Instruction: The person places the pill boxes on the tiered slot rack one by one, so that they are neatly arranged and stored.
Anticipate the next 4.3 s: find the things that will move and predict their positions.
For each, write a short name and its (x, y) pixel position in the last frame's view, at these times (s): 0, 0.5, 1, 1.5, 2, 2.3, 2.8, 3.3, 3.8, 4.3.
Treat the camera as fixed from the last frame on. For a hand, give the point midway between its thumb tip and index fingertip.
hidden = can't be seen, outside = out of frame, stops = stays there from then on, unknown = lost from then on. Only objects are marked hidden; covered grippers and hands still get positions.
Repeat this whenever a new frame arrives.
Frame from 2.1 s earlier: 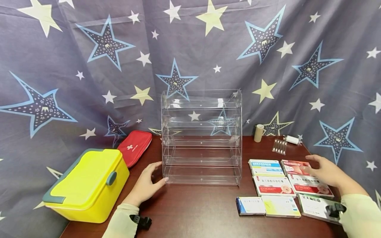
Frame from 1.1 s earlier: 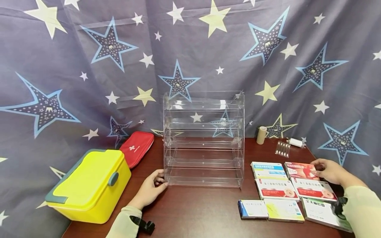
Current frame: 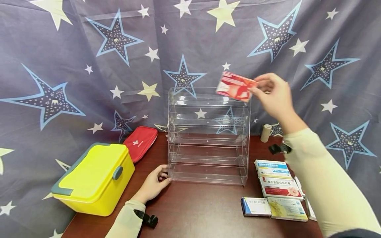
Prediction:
red pill box: (236, 87) (197, 88) (186, 95) stops
right hand: (249, 86) (205, 84) (194, 90) (195, 90) (209, 90) (247, 101) (275, 145) (274, 160) (273, 164) (274, 164)

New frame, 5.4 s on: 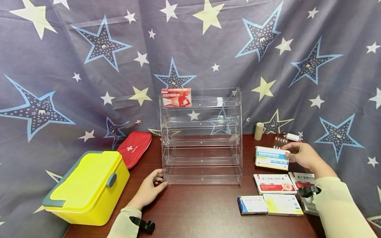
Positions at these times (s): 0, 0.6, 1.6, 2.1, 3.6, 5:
white and blue pill box with yellow stripe: (272, 159) (282, 125) (218, 77) (212, 92) stops
right hand: (278, 152) (294, 123) (229, 73) (221, 84) (247, 95) (313, 175)

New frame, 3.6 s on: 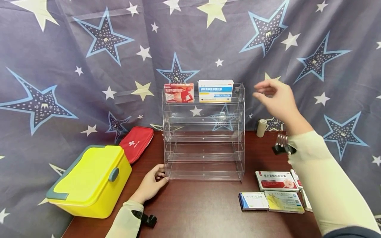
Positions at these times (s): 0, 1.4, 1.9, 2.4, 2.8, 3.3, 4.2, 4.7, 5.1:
white and red pill box: (296, 179) (296, 179) (314, 178) (314, 177) (314, 177) (317, 155) (213, 104) (187, 107) (182, 112)
right hand: (251, 91) (316, 173) (319, 176) (320, 174) (324, 170) (331, 156) (227, 99) (197, 101) (193, 105)

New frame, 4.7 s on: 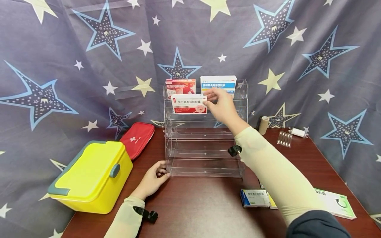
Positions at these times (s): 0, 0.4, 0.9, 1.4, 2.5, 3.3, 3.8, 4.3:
white and red pill box: (189, 104) (184, 108) stops
right hand: (200, 98) (195, 102) (195, 104) (194, 104) (258, 136) (279, 167) (280, 172) (282, 172)

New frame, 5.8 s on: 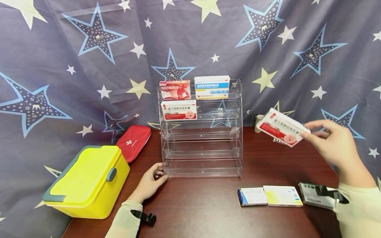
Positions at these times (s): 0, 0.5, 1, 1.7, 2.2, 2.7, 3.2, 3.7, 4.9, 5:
white and red pill box: (283, 128) (229, 87) (217, 99) (214, 107) stops
white and green pill box: (318, 196) (318, 196) (318, 196) (318, 196) (318, 196) (318, 196) (318, 196) (318, 196) (327, 192) (329, 192)
right hand: (298, 130) (244, 87) (228, 94) (224, 101) (225, 101) (229, 99) (273, 122) (316, 171) (319, 185) (319, 185)

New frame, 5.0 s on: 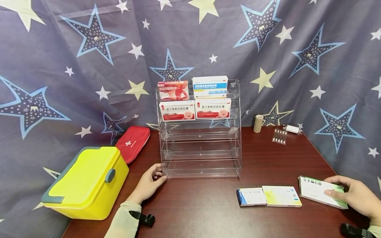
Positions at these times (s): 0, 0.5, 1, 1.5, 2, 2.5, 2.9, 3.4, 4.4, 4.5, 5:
white and green pill box: (323, 192) (319, 184) (316, 178) (295, 150) (221, 119) (186, 124) (180, 130) stops
right hand: (319, 185) (323, 180) (324, 177) (306, 149) (231, 117) (192, 121) (185, 127) (183, 127) (197, 127) (205, 128) (256, 158)

